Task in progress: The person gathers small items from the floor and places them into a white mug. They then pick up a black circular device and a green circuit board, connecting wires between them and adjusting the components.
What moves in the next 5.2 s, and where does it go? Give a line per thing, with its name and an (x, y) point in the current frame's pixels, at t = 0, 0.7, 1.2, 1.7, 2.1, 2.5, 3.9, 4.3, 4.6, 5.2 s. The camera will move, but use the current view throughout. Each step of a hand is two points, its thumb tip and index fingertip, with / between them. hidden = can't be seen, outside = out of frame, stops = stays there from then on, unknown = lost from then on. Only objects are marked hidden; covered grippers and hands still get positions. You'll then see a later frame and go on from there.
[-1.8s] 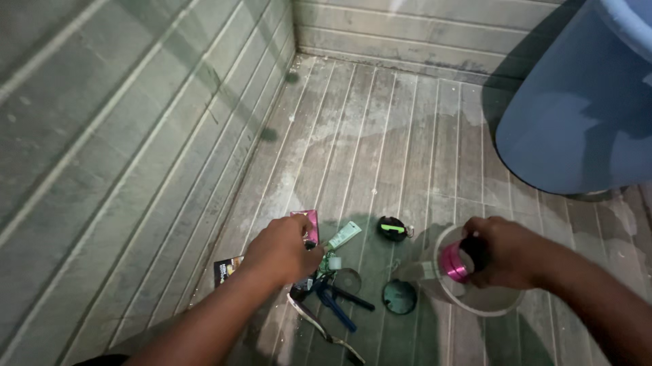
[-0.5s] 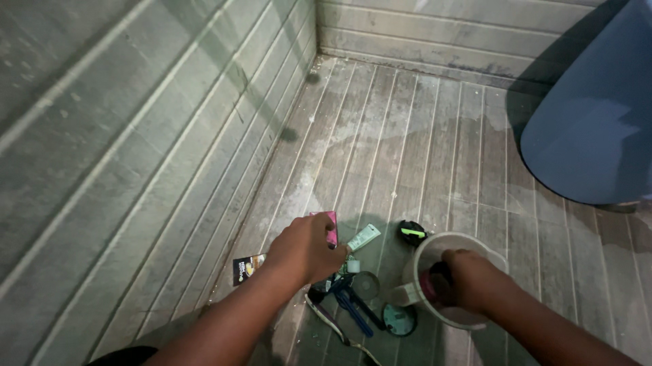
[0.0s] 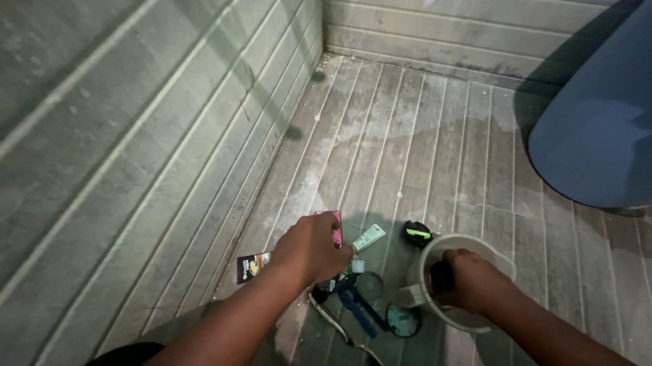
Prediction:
short black tube with white print: hidden (336, 259) (336, 259) (337, 266) (360, 249) (398, 250) (496, 301) (463, 290) (452, 287) (449, 284)
left hand: (351, 250)/(335, 233) (322, 261)/(321, 256) (320, 280)/(325, 271) (328, 282)/(340, 277) (346, 276)/(357, 264) (364, 276)/(398, 244) (311, 277)/(310, 247) (304, 269)/(298, 253) (311, 264)/(304, 251) (312, 262)/(302, 256)
right hand: (439, 300)/(446, 266) (448, 281)/(463, 262) (460, 238)/(478, 227) (460, 232)/(479, 225) (462, 224)/(477, 221) (419, 262)/(410, 225) (504, 283)/(508, 281) (473, 277)/(476, 274) (465, 280)/(467, 272) (461, 285)/(460, 276)

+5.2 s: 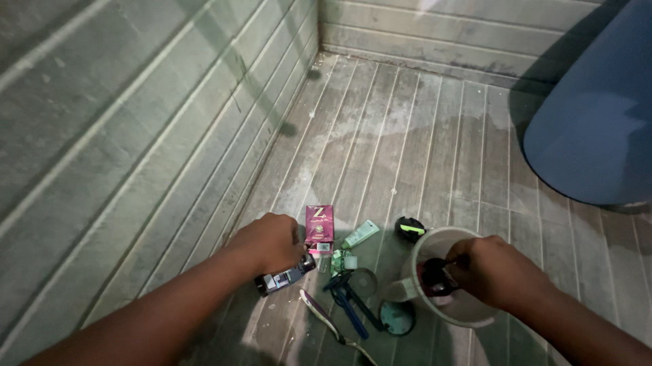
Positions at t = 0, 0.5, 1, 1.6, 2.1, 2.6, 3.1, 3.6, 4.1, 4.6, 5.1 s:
black and teal tube: (285, 276) (285, 276) (285, 276) (285, 274) (287, 273) (288, 271) (289, 274) (298, 261) (294, 273) (340, 272) (398, 266)
left hand: (300, 252)/(291, 246) (295, 252)/(291, 248) (259, 272)/(272, 263) (253, 284)/(256, 270) (255, 290)/(260, 279) (252, 295)/(262, 281) (282, 278)/(276, 270) (308, 275)/(295, 264) (307, 280)/(296, 265) (349, 243)/(331, 252) (379, 223)/(365, 255)
right hand: (450, 276)/(449, 267) (444, 275)/(448, 271) (452, 260)/(456, 255) (457, 270)/(466, 255) (454, 269)/(454, 263) (450, 270)/(451, 267) (452, 258)/(456, 256) (463, 235)/(468, 237) (469, 229)/(477, 230) (384, 272)/(395, 248) (398, 260)/(412, 235)

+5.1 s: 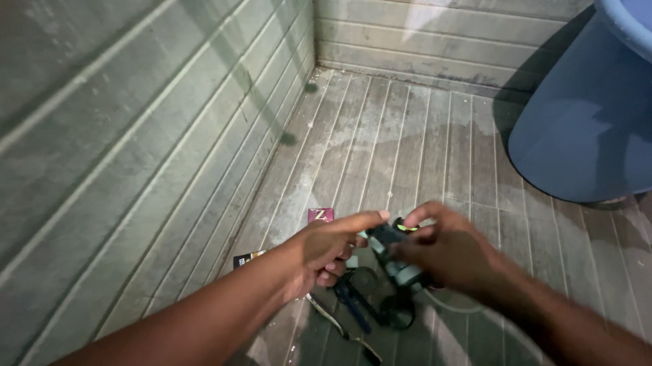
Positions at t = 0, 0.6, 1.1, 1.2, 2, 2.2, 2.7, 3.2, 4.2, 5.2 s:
black and teal tube: (395, 258) (488, 249) (467, 241) (436, 244) (387, 240) (396, 237) (424, 225) (476, 236) (460, 251) (446, 254)
left hand: (377, 218)/(365, 250) (372, 296)/(371, 235) (389, 262)/(379, 266) (396, 256)/(393, 270) (383, 244)/(377, 235) (386, 249)/(382, 239) (347, 198)/(334, 164) (319, 189)/(306, 164) (321, 192)/(308, 169) (323, 194)/(310, 169)
right hand: (395, 252)/(407, 230) (490, 243)/(499, 230) (470, 224)/(484, 229) (451, 231)/(462, 237) (416, 227)/(422, 210) (415, 240)/(418, 219) (456, 223)/(471, 220) (489, 231)/(514, 230) (464, 249)/(483, 245) (451, 261)/(464, 248)

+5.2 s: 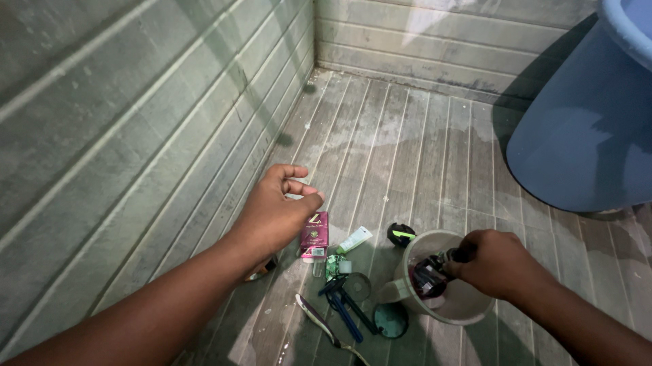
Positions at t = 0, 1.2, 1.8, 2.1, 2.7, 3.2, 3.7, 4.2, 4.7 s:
left hand: (318, 200)/(304, 173) (318, 202)/(305, 175) (319, 204)/(305, 177) (318, 204)/(305, 178) (318, 205)/(305, 177) (318, 204)/(305, 178) (318, 205)/(305, 179) (319, 206)/(307, 182) (294, 230)/(287, 207)
right hand: (448, 271)/(462, 257) (446, 277)/(459, 259) (449, 286)/(459, 269) (447, 279)/(457, 263) (446, 279)/(453, 251) (443, 289)/(457, 258) (436, 284)/(451, 258) stops

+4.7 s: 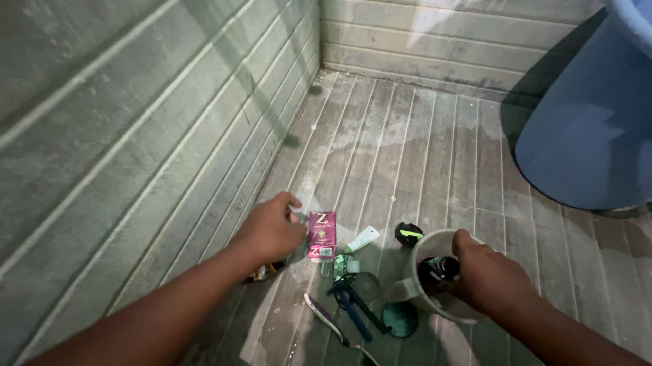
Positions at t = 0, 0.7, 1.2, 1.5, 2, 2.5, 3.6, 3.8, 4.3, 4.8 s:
black and orange tube: (264, 272) (271, 260) (273, 260) (274, 260) (273, 265) (350, 240) (385, 251) (392, 249) (449, 254) (444, 264)
left hand: (301, 231)/(294, 208) (271, 266)/(269, 258) (272, 270)/(271, 258) (274, 269)/(271, 255) (278, 283)/(270, 263) (350, 224)/(339, 235) (397, 271)/(378, 237) (405, 270)/(375, 205) (350, 203)/(324, 165) (348, 205)/(324, 169)
right hand: (441, 286)/(461, 255) (442, 282)/(463, 251) (445, 287)/(465, 255) (446, 287)/(467, 251) (451, 276)/(475, 238) (404, 260)/(411, 237) (395, 257)/(412, 247) (416, 254)/(433, 244) (484, 251)/(498, 243) (460, 277)/(472, 260)

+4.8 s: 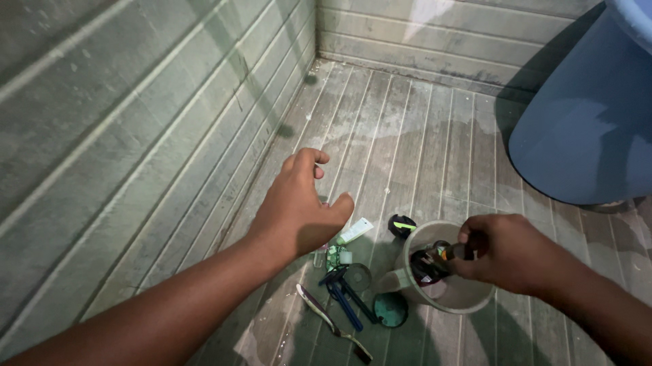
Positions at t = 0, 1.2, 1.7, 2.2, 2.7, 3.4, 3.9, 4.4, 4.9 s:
black and orange tube: (438, 256) (435, 260) (432, 262) (430, 270) stops
left hand: (343, 196)/(320, 159) (344, 202)/(318, 162) (344, 199)/(319, 160) (344, 201)/(319, 162) (346, 198)/(323, 161) (345, 202)/(320, 162) (342, 199)/(319, 161) (333, 195)/(303, 145) (309, 233)/(299, 211)
right hand: (453, 270)/(466, 253) (433, 278)/(443, 260) (434, 282)/(436, 272) (441, 274)/(441, 257) (442, 272)/(452, 252) (442, 273)/(447, 258) (439, 272)/(445, 260) (436, 252)/(447, 254) (432, 232)/(445, 227)

